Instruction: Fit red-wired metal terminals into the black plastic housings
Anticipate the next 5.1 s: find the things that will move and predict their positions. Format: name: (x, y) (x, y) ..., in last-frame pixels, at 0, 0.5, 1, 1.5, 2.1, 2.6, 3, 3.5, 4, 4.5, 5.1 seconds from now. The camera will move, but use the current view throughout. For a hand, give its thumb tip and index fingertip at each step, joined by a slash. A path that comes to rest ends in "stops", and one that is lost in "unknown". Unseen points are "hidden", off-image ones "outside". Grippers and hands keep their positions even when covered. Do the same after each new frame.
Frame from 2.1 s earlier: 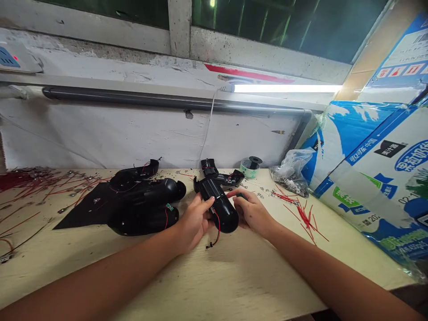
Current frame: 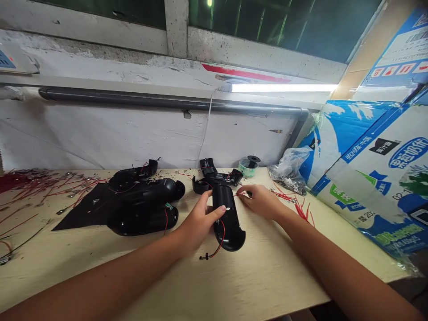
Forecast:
black plastic housing with red lead: (227, 217) (231, 229) (232, 233) (237, 234) (238, 237) stops
small green-handled tool: (247, 193) (249, 192) (251, 188) (245, 196) (241, 204) (239, 194) (231, 198) stops
red wire with metal terminal: hidden hidden hidden (230, 188) (217, 198) (217, 202) (217, 209) stops
left hand: (228, 205)/(222, 192) (229, 213)/(217, 185) (231, 220)/(233, 198) (230, 221)/(229, 198) (218, 198)/(218, 199) (221, 201)/(221, 207) (222, 208)/(222, 213) stops
right hand: (243, 195)/(237, 195) (246, 193)/(242, 194) (243, 185)/(241, 186) (234, 189)/(233, 192) (225, 202)/(224, 197) (231, 190)/(230, 195) (225, 198)/(226, 205) (223, 200)/(229, 209) (223, 198)/(228, 209) (222, 199)/(231, 209) (223, 196)/(229, 212)

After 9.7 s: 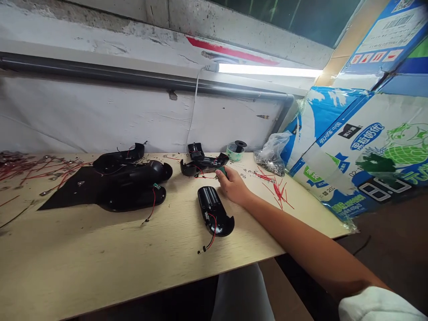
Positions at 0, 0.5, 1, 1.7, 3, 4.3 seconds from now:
red wire with metal terminal: hidden hidden (210, 176) (202, 176) stops
right hand: (217, 170)/(222, 179) (220, 166)/(224, 176) (221, 165)/(225, 177) (215, 169)/(217, 183) (209, 173)/(213, 182) (208, 173)/(213, 182)

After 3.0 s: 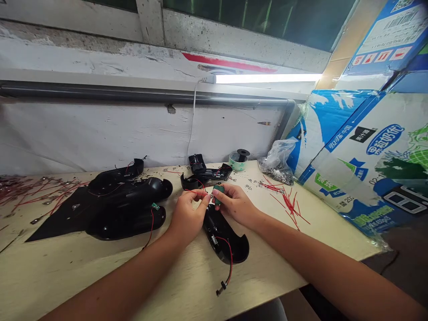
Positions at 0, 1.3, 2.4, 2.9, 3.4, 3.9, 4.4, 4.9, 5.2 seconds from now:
black plastic housing with red lead: (225, 236) (225, 236) (223, 239) (220, 220) (219, 214) (218, 217) stops
red wire with metal terminal: (203, 193) (203, 195) (199, 200) (202, 196) (208, 202) (210, 205) stops
left hand: (210, 194)/(209, 197) (209, 196)/(209, 198) (207, 199)/(207, 203) (208, 197)/(209, 202) (213, 202)/(215, 206) (214, 204)/(217, 210) stops
right hand: (211, 189)/(215, 199) (210, 190)/(215, 199) (219, 215)/(224, 221) (213, 194)/(225, 203) (216, 188)/(224, 199) (216, 191)/(224, 202) stops

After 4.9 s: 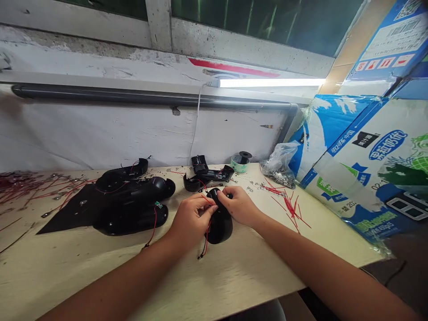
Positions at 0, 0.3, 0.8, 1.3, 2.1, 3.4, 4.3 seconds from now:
black plastic housing with red lead: (219, 218) (218, 217) (218, 217) (222, 209) (209, 202) stops
small green-handled tool: hidden hidden hidden hidden (231, 185) (218, 210) (218, 211)
red wire with metal terminal: (211, 206) (211, 206) (211, 207) (213, 194) hidden (213, 196) (214, 198)
left hand: (215, 206)/(219, 211) (215, 206)/(218, 211) (215, 207)/(218, 213) (214, 200)/(212, 196) (214, 192)/(210, 183) (214, 194)/(210, 186) (215, 197)/(212, 188)
right hand: (218, 194)/(224, 205) (218, 194)/(224, 204) (218, 194)/(223, 204) (221, 185)/(228, 198) (225, 181)/(225, 180) (212, 197)/(219, 198) (211, 198)/(220, 199)

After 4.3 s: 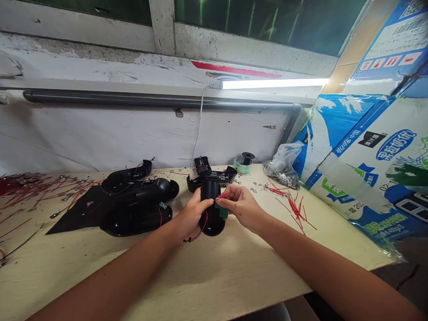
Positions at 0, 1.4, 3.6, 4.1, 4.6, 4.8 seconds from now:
small green-handled tool: (223, 212) (240, 182) hidden hidden (312, 232) hidden
left hand: (219, 199)/(215, 189) (212, 195)/(216, 190) (216, 202)/(223, 206) (207, 199)/(206, 198) (197, 197)/(202, 183) (199, 200)/(206, 183)
right hand: (215, 199)/(224, 200) (239, 171)/(241, 171) unknown

